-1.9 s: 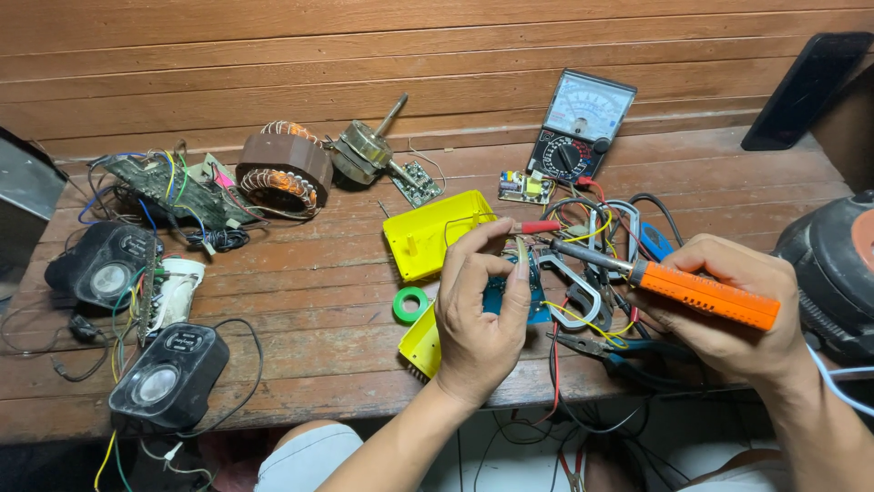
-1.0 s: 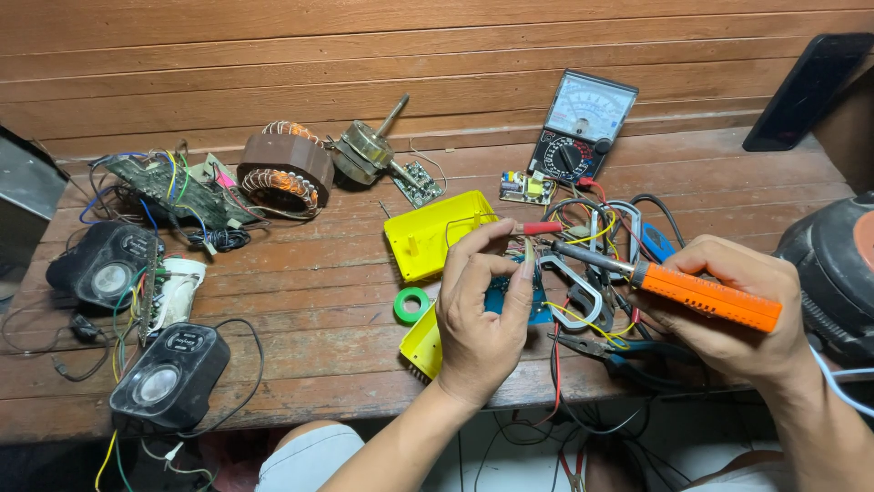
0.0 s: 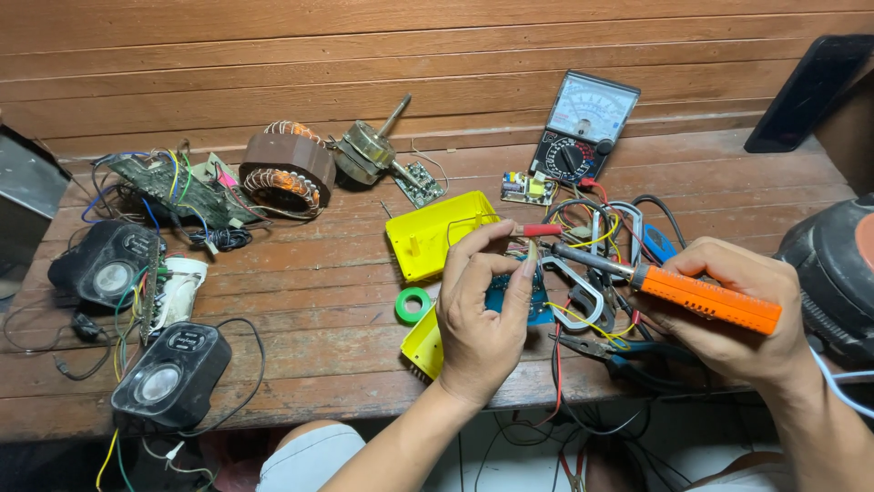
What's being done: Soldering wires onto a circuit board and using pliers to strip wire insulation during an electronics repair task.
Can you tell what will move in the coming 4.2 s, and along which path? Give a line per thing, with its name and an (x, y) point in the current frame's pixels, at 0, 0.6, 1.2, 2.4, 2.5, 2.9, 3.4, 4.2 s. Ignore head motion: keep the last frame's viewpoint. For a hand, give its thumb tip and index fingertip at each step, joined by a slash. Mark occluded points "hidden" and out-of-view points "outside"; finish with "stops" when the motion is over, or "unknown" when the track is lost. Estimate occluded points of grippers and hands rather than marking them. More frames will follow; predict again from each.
orange soldering iron: (687, 291) (706, 288) (731, 276) (685, 215) (679, 213) (674, 208) (711, 215) (711, 215)
red alligator clip: (533, 232) (528, 229) (536, 234) (522, 220) (523, 219) (519, 217) (553, 229) (557, 225)
yellow wire: (602, 333) (605, 333) (608, 336) (623, 336) (623, 335) (620, 337) (618, 338) (628, 340)
left hand: (528, 263)/(520, 272) (523, 265)/(516, 273) (526, 277)/(521, 280) (522, 260)/(518, 273) (521, 262)/(515, 273) (521, 261)/(517, 274) (550, 286)/(539, 295) (565, 284)/(554, 288)
right hand: (641, 304)/(659, 296) (656, 300)/(669, 286) (673, 289)/(694, 277) (687, 244)/(701, 205) (680, 240)/(695, 204) (674, 233)/(697, 186) (575, 269)/(587, 218) (646, 313)/(640, 298)

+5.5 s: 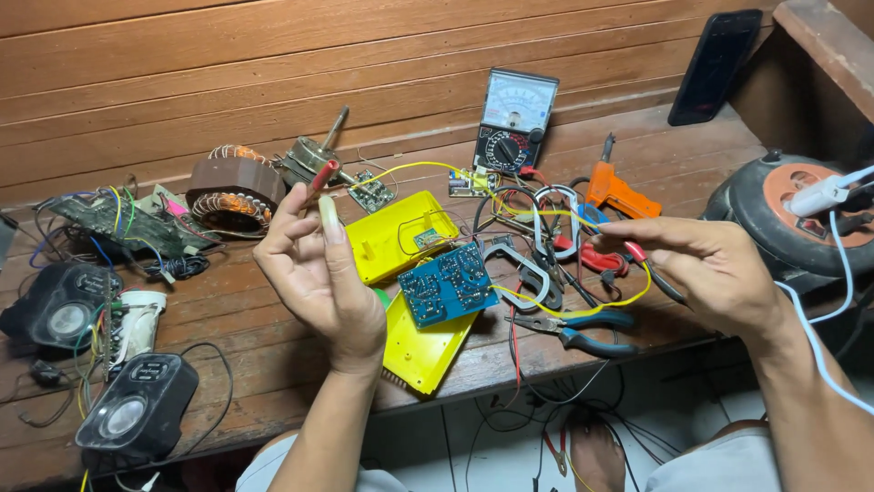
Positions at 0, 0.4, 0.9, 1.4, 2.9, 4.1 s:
red alligator clip: (321, 180) (300, 190) (304, 93) hidden (701, 84) (528, 209)
yellow wire: (601, 306) (548, 209) (548, 139) (657, 107) (678, 318) (652, 360)
left hand: (327, 228)/(313, 228) (285, 217)/(275, 233) (306, 169)/(280, 156) (480, 159)/(474, 156) (600, 336)/(605, 319) (504, 229)/(499, 220)
right hand: (645, 252)/(607, 231) (627, 244)/(633, 203) (624, 208)/(610, 196) (704, 180)/(691, 177) (721, 158)/(698, 151) (647, 230)/(630, 218)

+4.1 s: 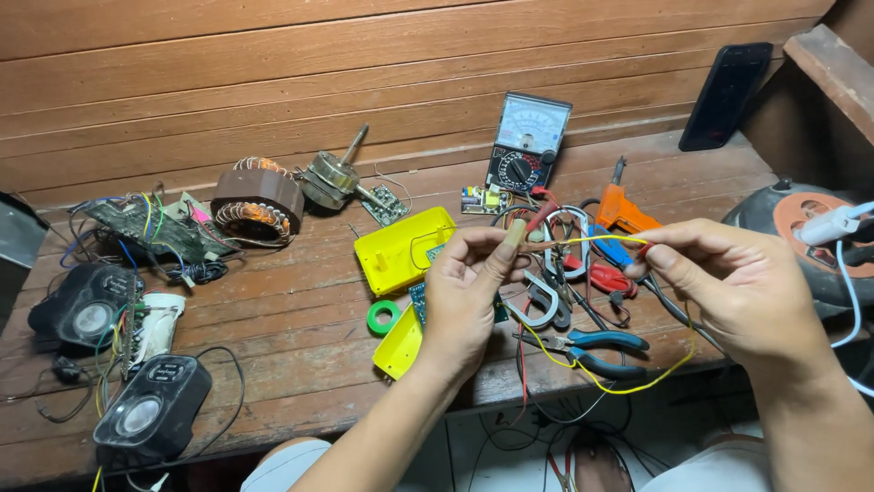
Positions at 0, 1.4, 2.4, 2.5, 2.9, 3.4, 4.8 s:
red alligator clip: (537, 228) (554, 244) (553, 257) (548, 249) (536, 242) (537, 254) (543, 266)
yellow wire: (655, 380) (595, 384) (587, 386) (586, 385) (587, 384) (587, 393) (589, 422)
left hand: (513, 247)/(508, 237) (525, 256)/(517, 254) (523, 269)/(516, 272) (516, 259)/(511, 260) (509, 248)/(503, 253) (514, 260)/(509, 268) (537, 267)/(530, 253)
right hand: (652, 252)/(636, 240) (594, 279)/(595, 259) (559, 291)/(564, 278) (554, 289)/(554, 263) (556, 276)/(565, 248) (554, 262)/(547, 268) (545, 293)/(533, 283)

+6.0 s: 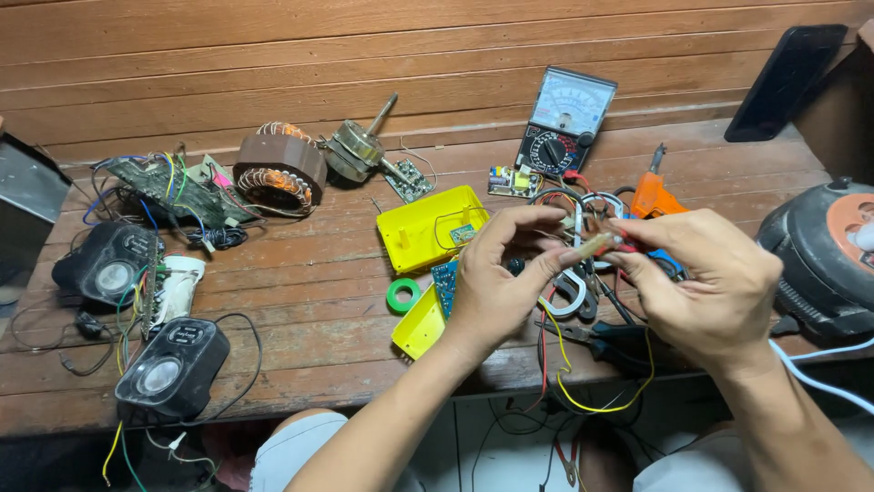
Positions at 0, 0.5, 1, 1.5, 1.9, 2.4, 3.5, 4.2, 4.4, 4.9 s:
red alligator clip: (610, 242) (654, 217) (629, 256) hidden hidden hidden hidden hidden hidden hidden
yellow wire: (610, 410) (637, 411) (644, 421) (631, 434) (631, 440) (631, 440) (653, 435) (667, 430) (670, 430) (666, 421)
blue circuit board: (448, 286) (448, 286) (482, 286) (481, 285) (476, 287) (478, 284) (504, 283) (515, 283) (509, 283) (489, 282)
left hand: (573, 253)/(560, 218) (413, 155)/(414, 151) (489, 260)/(485, 237) (463, 281)/(462, 255) (457, 298)/(474, 291) (353, 249)/(338, 233) (496, 329)/(491, 247) (498, 320)/(505, 241) (498, 324)/(501, 237) (490, 315)/(469, 232)
right hand: (621, 239)/(617, 223) (655, 236)/(669, 212) (644, 270)/(648, 246) (566, 286)/(549, 282) (511, 291)/(497, 284) (538, 281)/(540, 269) (532, 313)/(541, 291) (526, 320)/(528, 280) (523, 314)/(527, 280) (515, 320)/(515, 271)

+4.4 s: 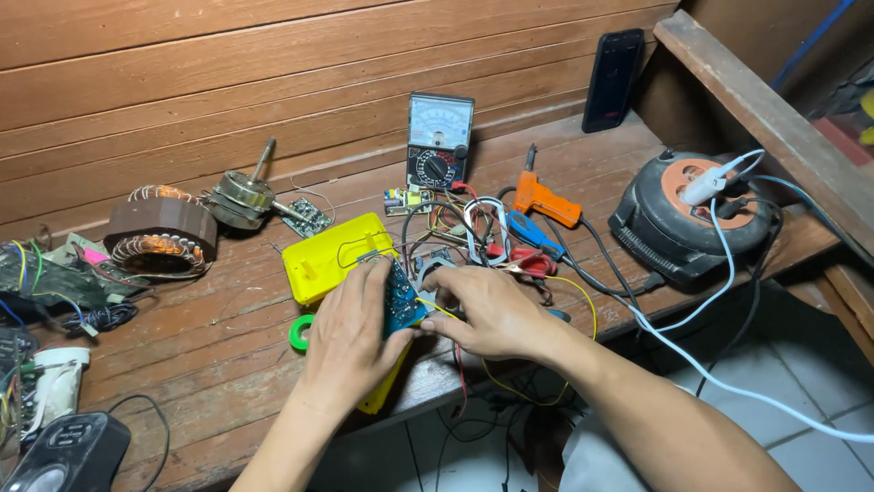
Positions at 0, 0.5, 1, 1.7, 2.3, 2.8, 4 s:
yellow wire: (560, 399) (541, 392) (551, 390) (538, 396) (532, 391) (516, 399) (536, 348)
blue circuit board: (402, 298) (376, 302) (380, 303) (387, 309) (385, 305) (378, 309) (370, 331)
yellow plastic case base with vents: (378, 390) (378, 390) (378, 390) (378, 390) (373, 345) (372, 351) (358, 350)
left hand: (409, 338)/(391, 256) (397, 332)/(358, 258) (399, 334)/(360, 263) (409, 336)/(367, 268) (414, 394)/(332, 328) (410, 405)/(334, 334) (409, 366)/(347, 330)
right hand: (427, 324)/(427, 291) (411, 332)/(405, 286) (411, 330)/(405, 281) (418, 327)/(413, 287) (429, 307)/(428, 279) (421, 312)/(416, 277) (398, 365)/(387, 326)

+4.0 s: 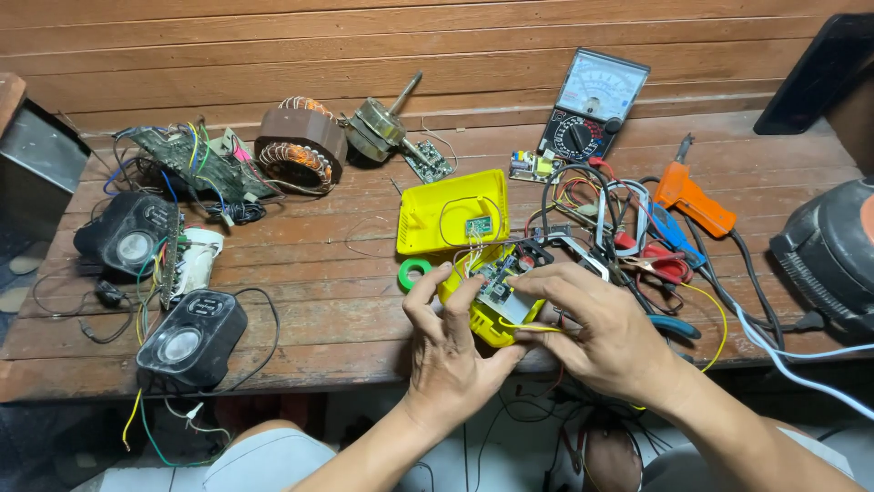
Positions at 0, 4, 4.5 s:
yellow wire: (713, 358) (636, 412) (636, 412)
blue circuit board: (503, 290) (491, 298) (490, 303)
yellow plastic case base with vents: (489, 306) (506, 309) (505, 318)
white charging cable: (785, 373) (812, 359) (755, 358)
left hand: (521, 335)/(476, 283) (513, 362)/(463, 293) (506, 371)/(458, 296)
right hand: (522, 332)/(517, 289) outside (809, 290)/(801, 263)

